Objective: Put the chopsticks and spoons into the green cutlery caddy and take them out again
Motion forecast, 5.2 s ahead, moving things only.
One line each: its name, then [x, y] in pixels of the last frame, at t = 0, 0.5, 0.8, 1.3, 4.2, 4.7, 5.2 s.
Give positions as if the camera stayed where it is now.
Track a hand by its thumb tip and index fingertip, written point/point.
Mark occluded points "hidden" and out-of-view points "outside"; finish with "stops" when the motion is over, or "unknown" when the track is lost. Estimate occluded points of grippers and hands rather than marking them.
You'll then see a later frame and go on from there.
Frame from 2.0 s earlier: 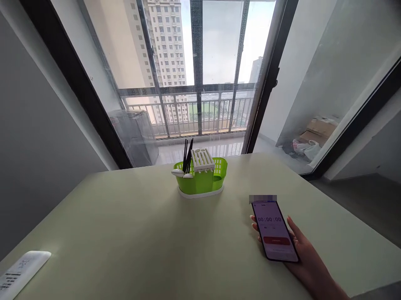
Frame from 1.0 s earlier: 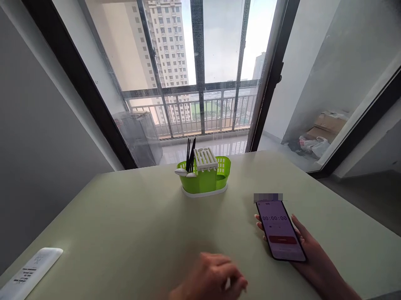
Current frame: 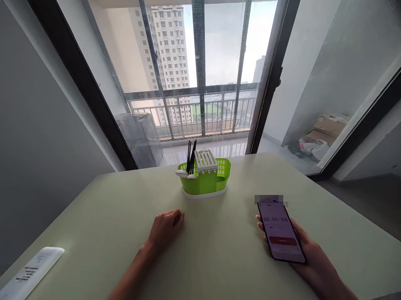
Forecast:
black smartphone: [281, 232] [285, 230] [290, 229] [293, 228] [316, 215] stops
left hand: [183, 214]/[177, 226] [182, 215]/[177, 226] [183, 215]/[178, 226] [182, 216]/[178, 226] [176, 198]/[176, 210] [189, 163]/[183, 158] [196, 164]/[193, 165]
right hand: [282, 224]/[268, 213] [287, 223]/[273, 212] [292, 222]/[277, 211] [296, 220]/[281, 210] unknown

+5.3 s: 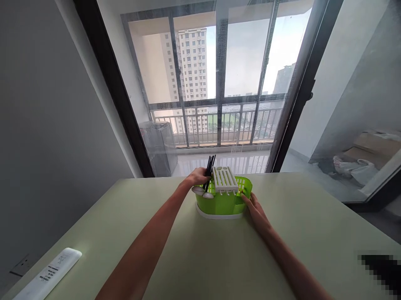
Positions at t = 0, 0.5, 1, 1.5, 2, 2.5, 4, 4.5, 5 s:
bunch of black chopsticks: [209, 177] [179, 164] [145, 214] [107, 272] [106, 280] [107, 282] [129, 284] [135, 280] outside
left hand: [214, 178]/[210, 179] [179, 155]/[180, 159] unknown
right hand: [243, 195]/[240, 189] [243, 197]/[241, 190] [244, 197]/[240, 192] [257, 203]/[258, 197] [255, 203]/[260, 200] [255, 204]/[260, 200] [254, 205]/[259, 201] [255, 211]/[257, 205] [253, 213]/[254, 207]

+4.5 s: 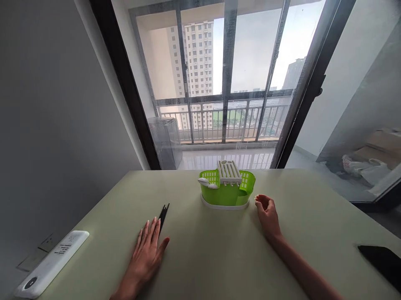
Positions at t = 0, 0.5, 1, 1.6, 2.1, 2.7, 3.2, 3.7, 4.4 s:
bunch of black chopsticks: [150, 248] [158, 247] stops
bunch of white spoons: [208, 183] [208, 183] [208, 183] [212, 183] [205, 179] [198, 170] [191, 165] [169, 185] [172, 229]
left hand: [167, 240]/[159, 220] [190, 231]/[187, 211] [217, 191]/[215, 179] [220, 186]/[214, 185] [213, 172]/[206, 173] [195, 152]/[190, 159] [188, 153]/[184, 165] [171, 171]/[167, 184] [187, 211]/[176, 214]
right hand: [256, 201]/[259, 196] [255, 203]/[256, 197] [254, 203]/[255, 198] [252, 203]/[252, 199] stops

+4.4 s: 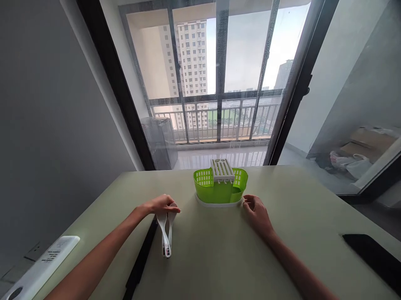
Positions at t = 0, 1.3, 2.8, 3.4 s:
bunch of white spoons: [166, 230] [168, 241] [167, 237] [167, 237]
green cutlery caddy: [220, 185] [220, 185] [220, 185] [194, 179]
left hand: [181, 212]/[171, 215] [187, 212]/[178, 211] [218, 195]/[215, 176] [201, 172]/[200, 160]

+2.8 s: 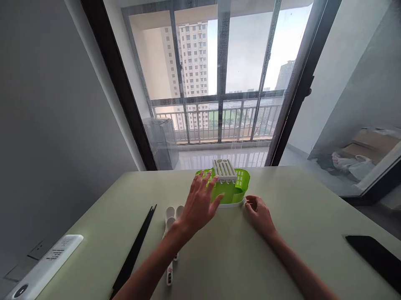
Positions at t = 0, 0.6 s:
green cutlery caddy: [222, 186] [197, 179]
left hand: [221, 195]/[217, 176] [203, 172]/[202, 160]

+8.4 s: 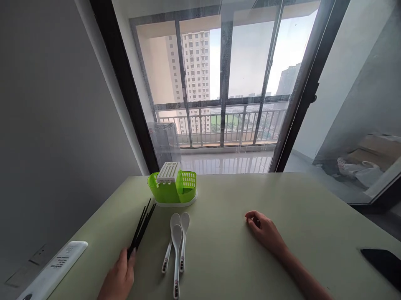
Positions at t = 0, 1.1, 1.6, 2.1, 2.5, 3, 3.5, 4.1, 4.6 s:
bunch of black chopsticks: [133, 247] [229, 230] [229, 243] [228, 240] [219, 248] [220, 255] [222, 265] stops
left hand: [134, 251]/[139, 248] [228, 239]/[230, 241] [234, 248]/[238, 244] [235, 245]/[234, 246] [220, 269]/[212, 242] [218, 276]/[219, 254] [216, 281]/[216, 256] [185, 254]/[170, 237] [173, 248]/[169, 240]
right hand: [249, 218]/[247, 219] [219, 204]/[228, 222] [217, 218]/[230, 235] [219, 209]/[225, 231] [205, 217]/[211, 234] [214, 226]/[216, 223] [241, 244]/[237, 234] [266, 268]/[262, 269] [266, 272]/[260, 271]

